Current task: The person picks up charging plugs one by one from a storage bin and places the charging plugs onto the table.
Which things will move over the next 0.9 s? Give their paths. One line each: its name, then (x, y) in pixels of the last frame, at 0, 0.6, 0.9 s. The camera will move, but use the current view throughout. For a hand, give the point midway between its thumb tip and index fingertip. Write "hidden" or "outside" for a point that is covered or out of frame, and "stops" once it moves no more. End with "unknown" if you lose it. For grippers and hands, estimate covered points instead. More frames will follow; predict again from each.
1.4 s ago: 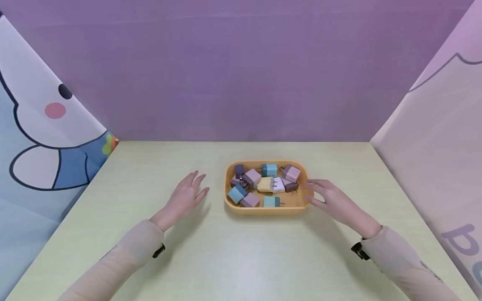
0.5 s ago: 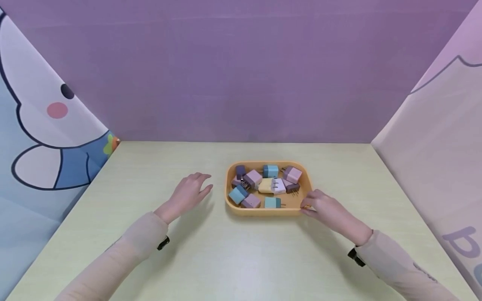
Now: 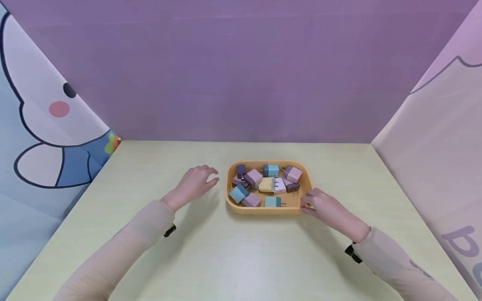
left hand: (216, 177) (234, 174) (243, 177)

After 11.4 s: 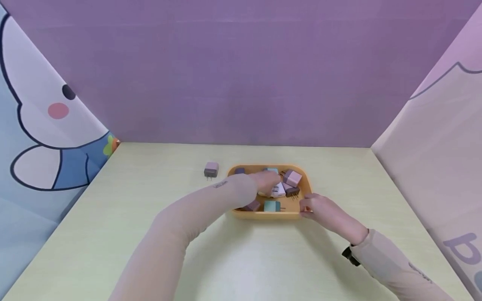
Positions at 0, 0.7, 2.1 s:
yellow charging plug: (264, 192) (264, 191) (234, 161)
left hand: (273, 193) (272, 193) (233, 167)

